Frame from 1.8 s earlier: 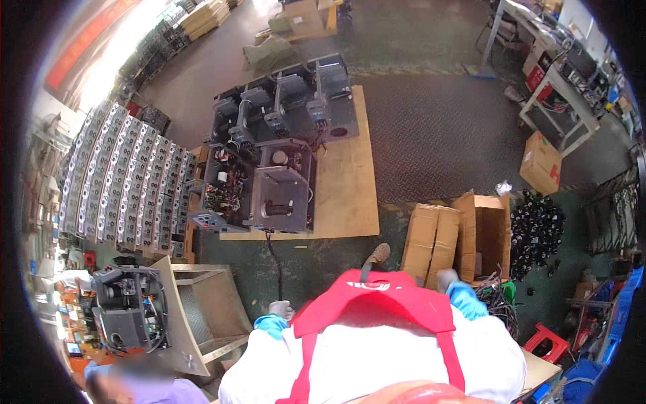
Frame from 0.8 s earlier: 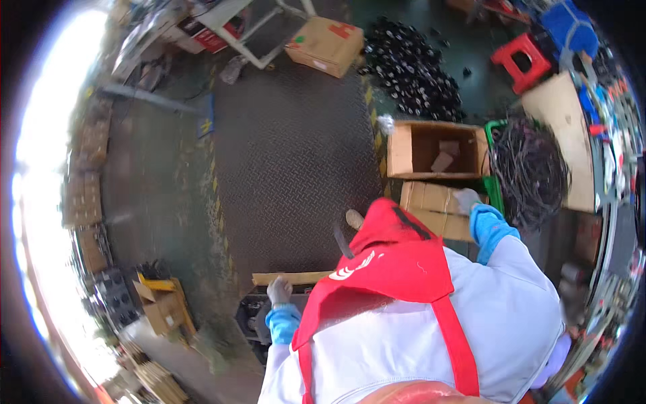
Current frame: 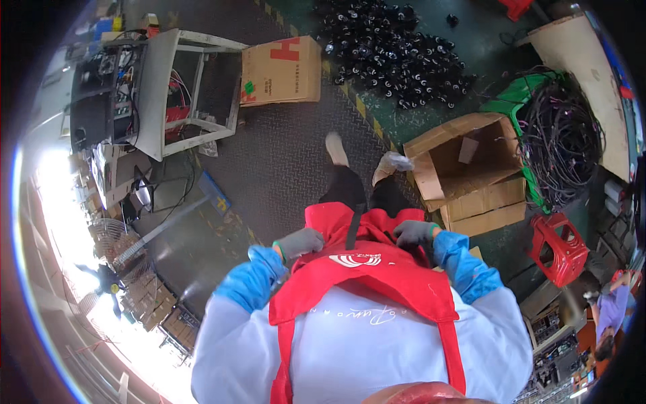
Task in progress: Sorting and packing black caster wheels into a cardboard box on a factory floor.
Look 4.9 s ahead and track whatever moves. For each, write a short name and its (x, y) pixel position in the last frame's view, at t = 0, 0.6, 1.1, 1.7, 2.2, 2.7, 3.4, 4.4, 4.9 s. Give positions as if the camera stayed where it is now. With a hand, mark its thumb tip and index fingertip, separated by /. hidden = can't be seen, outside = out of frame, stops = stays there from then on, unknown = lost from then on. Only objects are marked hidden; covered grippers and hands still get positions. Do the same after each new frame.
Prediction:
bunch of black caster wheels: hidden hidden (385, 90) (386, 101) (434, 114) (463, 162) hidden hidden (449, 152)
bunch of black caster wheels: hidden hidden hidden hidden hidden hidden hidden (403, 94) (464, 163)
left hand: (318, 253)/(314, 249) (345, 71)/(340, 73) (375, 72)/(378, 83) (386, 94)/(389, 98) (431, 110)/(443, 113) (459, 159)/(469, 158) (371, 80)/(371, 76) (405, 85)/(410, 95) (461, 155)/(465, 156)
right hand: (398, 245)/(398, 242) (420, 100)/(424, 113) (412, 95)/(419, 99) (393, 101)/(395, 97) (413, 117)/(437, 119) (463, 169)/(469, 166) (450, 91)/(459, 81) (408, 97)/(414, 100) (464, 173)/(467, 171)

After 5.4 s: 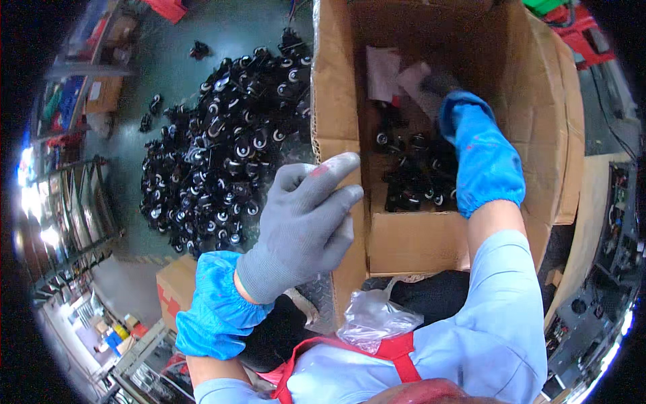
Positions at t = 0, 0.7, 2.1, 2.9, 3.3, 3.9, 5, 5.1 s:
cardboard box with red logo and green label: (178, 288) (178, 288) (178, 288) (181, 308) (157, 289) stops
white paper slips: (404, 79) hidden (168, 335) hidden hidden hidden hidden hidden
left hand: (336, 220)/(354, 195) (439, 226)/(432, 207) (179, 339)/(175, 343) (193, 357)/(194, 353) (122, 319)/(120, 308) (224, 210)/(229, 211) (235, 188)/(261, 179) (237, 190)/(261, 179)
right hand: (406, 72)/(415, 58) (502, 143)/(494, 131) (186, 196)/(198, 178) (208, 277)/(213, 260) (251, 168)/(264, 164) (270, 104)/(299, 79) (258, 192)/(280, 172) (260, 198)/(281, 178)

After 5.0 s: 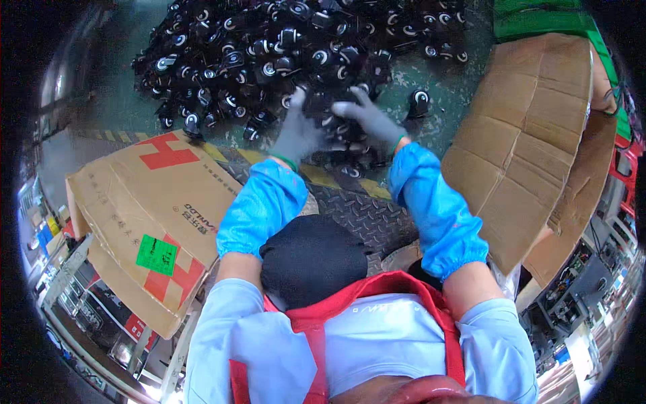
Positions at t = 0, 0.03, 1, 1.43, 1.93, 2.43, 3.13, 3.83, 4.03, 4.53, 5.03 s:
bunch of black caster wheels: hidden hidden (389, 170) (375, 149) (510, 151) hidden hidden hidden hidden hidden hidden
bunch of black caster wheels: hidden hidden hidden hidden hidden (376, 119) (345, 127) (628, 238) hidden hidden hidden
bunch of black caster wheels: hidden hidden hidden hidden hidden hidden hidden hidden hidden (311, 85) (327, 121)
left hand: (304, 90)/(334, 91) (307, 93)/(335, 92) (401, 91)/(401, 109) (346, 133)/(361, 142) (466, 132)/(477, 116) outside (330, 114)/(341, 104) unknown
right hand: (339, 105)/(348, 93) (338, 113)/(347, 99) (472, 138)/(489, 115) (395, 119)/(401, 118) (502, 151)/(502, 110) (594, 183)/(614, 163) (360, 98)/(344, 109) unknown

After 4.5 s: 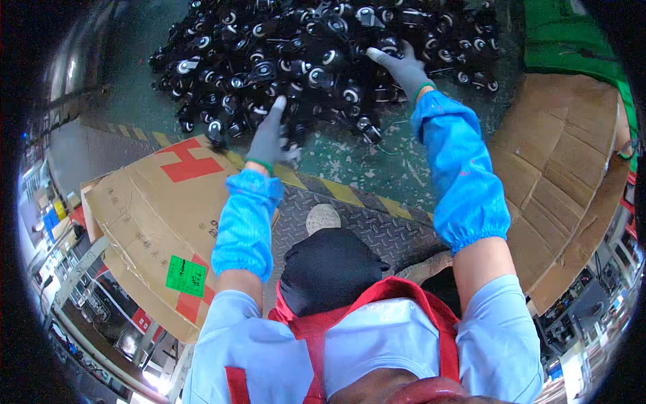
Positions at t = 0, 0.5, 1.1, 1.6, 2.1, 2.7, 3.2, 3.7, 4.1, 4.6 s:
bunch of black caster wheels: (338, 101) (353, 139) (483, 185) hidden hidden hidden hidden hidden hidden hidden
bunch of black caster wheels: hidden hidden hidden (455, 249) (381, 178) (602, 292) hidden hidden hidden hidden
bunch of black caster wheels: hidden hidden hidden (408, 179) (354, 133) (425, 123) (626, 245) hidden hidden hidden
bunch of black caster wheels: hidden hidden hidden hidden hidden hidden hidden (329, 98) (338, 95) (387, 134)
left hand: (284, 103)/(279, 109) (348, 166)/(328, 120) (465, 214)/(485, 183) (538, 111)/(532, 88) (354, 141)/(359, 121) (430, 142)/(426, 124) (618, 226)/(619, 163) (282, 103)/(293, 106) (301, 73)/(331, 84) (386, 139)/(392, 123)
right hand: (370, 54)/(407, 42) (350, 120)/(356, 106) (489, 192)/(511, 167) (578, 251)/(600, 230) (381, 177)/(396, 158) (598, 288)/(609, 284) (509, 277)/(527, 250) (362, 51)/(390, 48) (350, 54)/(370, 48) (389, 142)/(398, 130)

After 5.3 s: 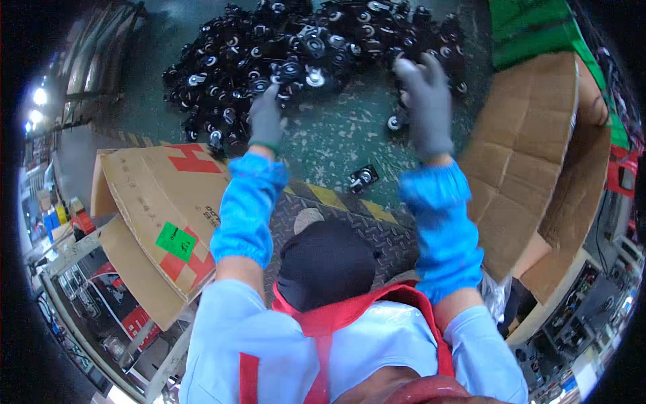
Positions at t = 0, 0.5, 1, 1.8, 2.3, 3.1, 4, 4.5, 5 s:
bunch of black caster wheels: hidden (317, 83) (348, 136) hidden hidden hidden hidden hidden hidden
bunch of black caster wheels: hidden hidden hidden hidden (299, 118) (378, 161) hidden hidden hidden
bunch of black caster wheels: hidden hidden hidden hidden hidden hidden (375, 192) (388, 179) (555, 201)
left hand: (282, 86)/(281, 88) (308, 111)/(289, 88) (342, 130)/(344, 121) (340, 77)/(338, 78) (291, 102)/(300, 110) (379, 150)/(375, 145) (349, 166)/(342, 168) (380, 157)/(394, 164) (559, 91)/(564, 110)
right hand: (402, 62)/(422, 53) (335, 58)/(356, 47) (340, 139)/(343, 128) (455, 69)/(477, 62) (403, 34)/(422, 27) (381, 148)/(388, 136) (415, 136)/(449, 123) (391, 166)/(393, 159) (579, 191)/(599, 184)

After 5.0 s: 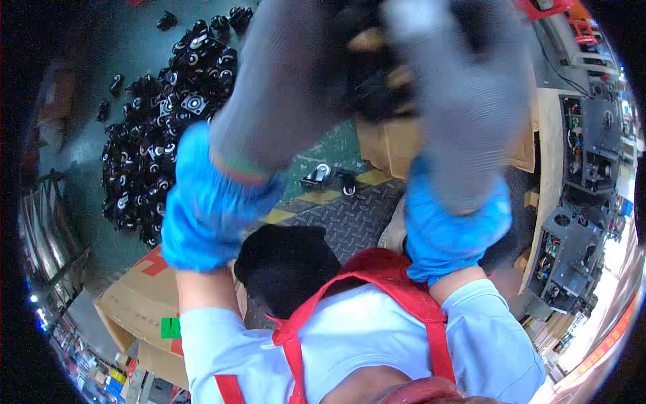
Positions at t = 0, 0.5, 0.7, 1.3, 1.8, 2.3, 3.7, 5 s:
bunch of black caster wheels: (329, 179) (333, 175) (333, 174) (249, 130) (270, 48) hidden hidden hidden
left hand: outside (309, 156)/(298, 135) (325, 189)/(313, 170) (231, 124)/(241, 118) (220, 70)/(236, 22) outside (247, 93)/(245, 69) (186, 73)/(186, 72)
right hand: (390, 17)/outside (304, 173)/(310, 146) (336, 186)/(355, 166) (264, 112)/(262, 119) (319, 77)/(324, 41) (351, 30)/outside (300, 39)/(305, 34) outside

